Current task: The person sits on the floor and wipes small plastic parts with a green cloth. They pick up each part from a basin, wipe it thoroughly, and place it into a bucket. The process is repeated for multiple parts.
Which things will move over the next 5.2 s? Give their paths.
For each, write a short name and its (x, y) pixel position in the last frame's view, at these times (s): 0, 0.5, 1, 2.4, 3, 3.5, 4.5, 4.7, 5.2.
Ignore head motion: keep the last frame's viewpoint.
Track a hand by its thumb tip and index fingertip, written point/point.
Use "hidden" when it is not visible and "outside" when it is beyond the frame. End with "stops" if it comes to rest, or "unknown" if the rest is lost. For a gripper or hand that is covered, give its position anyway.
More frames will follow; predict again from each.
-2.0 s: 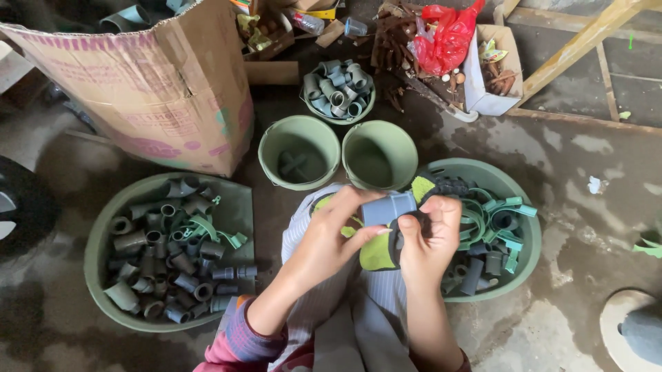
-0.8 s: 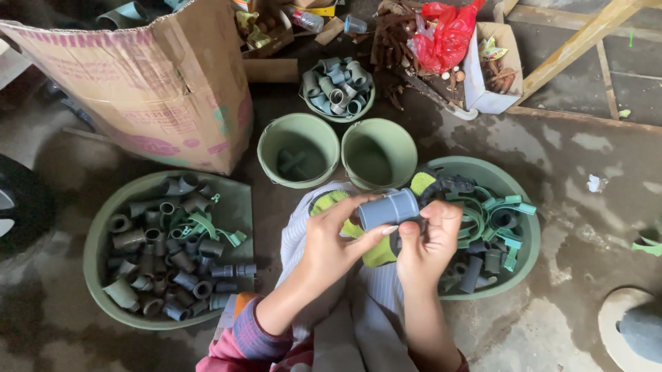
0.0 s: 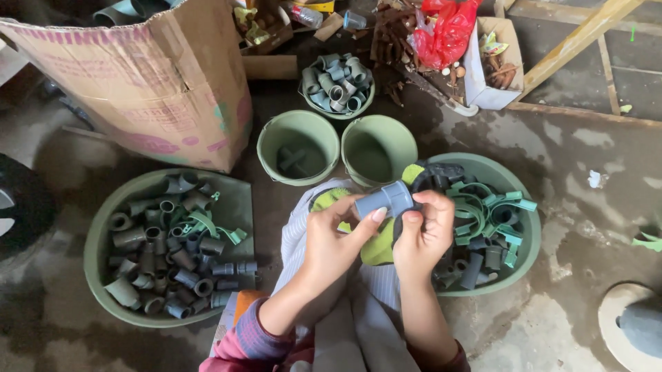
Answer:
green and dark gray cloth: (380, 243) (384, 237) (382, 240) (377, 241) (419, 218) (396, 191) (375, 214) (364, 224) (363, 236)
blue-gray plastic pipe fitting: (384, 202) (387, 206) (392, 204) (381, 211) (363, 206) (373, 213) (355, 216) (352, 214) (359, 219)
left hand: (381, 215)/(372, 198) (377, 215)/(396, 201) (392, 222)/(393, 192) (359, 206)/(367, 210) (359, 226)/(348, 198) (370, 220)/(370, 195) (326, 216)/(352, 195) (334, 215)/(347, 171) (328, 210)/(349, 159)
right hand: (415, 211)/(423, 199) (412, 187)/(420, 174) (418, 197)/(427, 192) (390, 233)/(420, 218) (509, 194)/(485, 190) (404, 222)/(385, 176) (376, 217)/(380, 205) (350, 233)/(366, 208) (360, 233)/(383, 230)

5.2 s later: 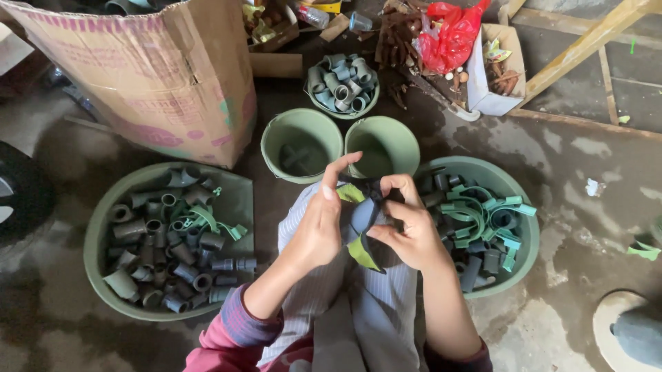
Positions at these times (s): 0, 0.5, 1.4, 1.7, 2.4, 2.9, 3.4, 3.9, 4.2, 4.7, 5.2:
green and dark gray cloth: (366, 232) (370, 227) (371, 229) (375, 235) (382, 225) (398, 218) (383, 201) (351, 257) (362, 239) (367, 199) (354, 184)
blue-gray plastic pipe fitting: (363, 215) (362, 206) (371, 198) (381, 201) (375, 198) (382, 209) (367, 215) (364, 204) (331, 188) (292, 151) (301, 141)
left hand: (335, 204)/(355, 156) (320, 195)/(333, 187) (358, 206)/(354, 172) (370, 225)/(378, 203) (365, 209)/(360, 174) (379, 236)/(368, 203) (370, 235)/(358, 195) (379, 217)/(353, 168) (327, 186)/(327, 158) (289, 153)/(286, 143) (301, 141)/(296, 144)
right hand: (364, 229)/(386, 227) (374, 213)/(382, 222) (372, 213)/(385, 206) (389, 204)/(392, 195) (374, 211)/(392, 210) (421, 175)/(404, 205) (380, 231)/(387, 194) (379, 201)/(361, 202) (372, 204)/(367, 208) (371, 126)/(370, 141) (316, 155)/(320, 163)

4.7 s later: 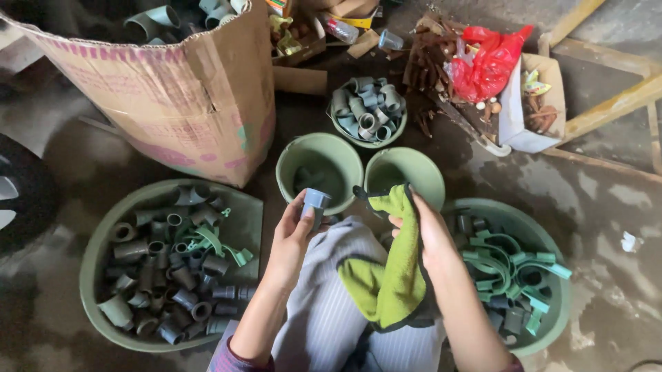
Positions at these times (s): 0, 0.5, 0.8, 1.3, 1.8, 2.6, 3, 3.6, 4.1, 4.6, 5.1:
green and dark gray cloth: (393, 267) (373, 223) (352, 215) (340, 210) (271, 232) (242, 268) (236, 221) (413, 231) (445, 249) (419, 274) (401, 279)
blue-gray plastic pipe fitting: (314, 206) (321, 169) (320, 180) (334, 184) stops
light gray plastic pipe fitting: (215, 265) (215, 265) (215, 265) (215, 265) (215, 265) (218, 265) (206, 210) (354, 196) (389, 228) (395, 263) (409, 243)
left hand: (312, 211)/(308, 193) (320, 171)/(315, 171) (322, 181)/(316, 183) (322, 186)/(323, 179) (249, 249)/(246, 241) (219, 264)/(217, 272) (201, 214)/(210, 200) (342, 191)/(358, 176) (382, 226)/(386, 213) (363, 238)/(388, 240) (368, 239)/(391, 244)
right hand: (407, 186)/(401, 196) (335, 186)/(338, 194) (325, 182)/(330, 194) (326, 188)/(322, 184) (242, 233)/(246, 231) (223, 263)/(215, 256) (218, 190)/(212, 176) (452, 215)/(474, 156) (449, 236)/(467, 230) (445, 305)/(402, 236) (392, 299)/(387, 260)

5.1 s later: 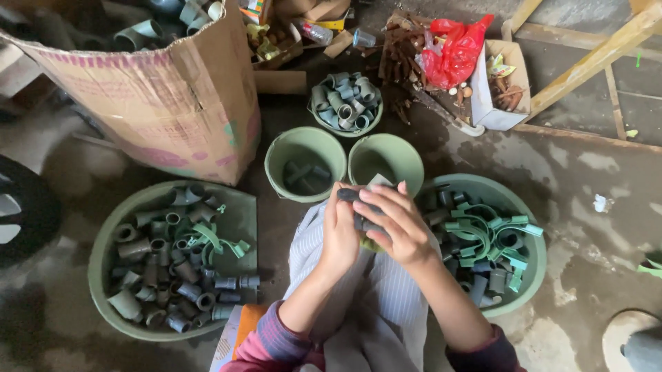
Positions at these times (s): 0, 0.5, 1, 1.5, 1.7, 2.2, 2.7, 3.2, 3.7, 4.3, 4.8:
green and dark gray cloth: (368, 219) (389, 216) (395, 232) (393, 254) (390, 242) (398, 239) (404, 223) (385, 223) (379, 224) (387, 206) (368, 229)
light gray plastic pipe fitting: (374, 190) (377, 204) (385, 210) (381, 215) (371, 217) (386, 209) (376, 208) (365, 216) (362, 219) (355, 204) (354, 201)
left hand: (341, 195)/(361, 197) (349, 201)/(371, 198) (351, 204)/(374, 198) (382, 221)/(377, 204) (358, 205)/(370, 192) (399, 238)/(383, 199) (362, 200)/(382, 203) (336, 200)/(367, 212) (333, 206)/(359, 214) (333, 204)/(353, 198) (329, 196)/(350, 193)
right hand: (361, 235)/(356, 206) (406, 203)/(389, 173) (426, 190)/(416, 186) (409, 181)/(406, 209) (395, 211)/(391, 212) (396, 213)/(412, 206) (423, 218)/(436, 172) (386, 222)/(372, 197) (371, 216)/(364, 201) (383, 213)/(376, 210) (371, 227)/(354, 223)

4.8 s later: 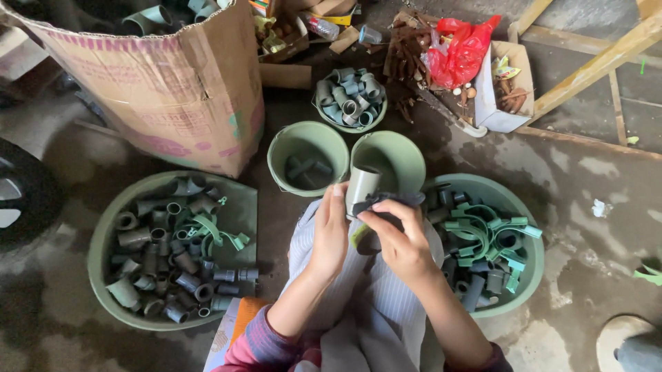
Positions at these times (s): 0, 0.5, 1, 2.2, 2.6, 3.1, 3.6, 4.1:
green and dark gray cloth: (373, 219) (378, 215) (376, 235) (380, 232) (385, 232) (387, 251) (383, 245) (369, 253)
light gray plastic pipe fitting: (361, 191) (367, 196) (368, 206) (363, 200) (370, 204) (389, 202) (368, 209) (379, 210)
left hand: (336, 186)/(357, 184) (347, 178)/(373, 171) (354, 196)/(359, 178) (365, 196)/(364, 171) (365, 203)/(367, 172) (376, 211)/(382, 173) (375, 184)/(376, 179) (381, 203)/(375, 189)
right hand: (377, 217)/(360, 213) (373, 218)/(364, 209) (388, 208)/(381, 198) (390, 212)/(381, 208) (404, 215)/(402, 199) (413, 208)/(412, 190) (391, 213)/(394, 207) (389, 215)/(386, 215)

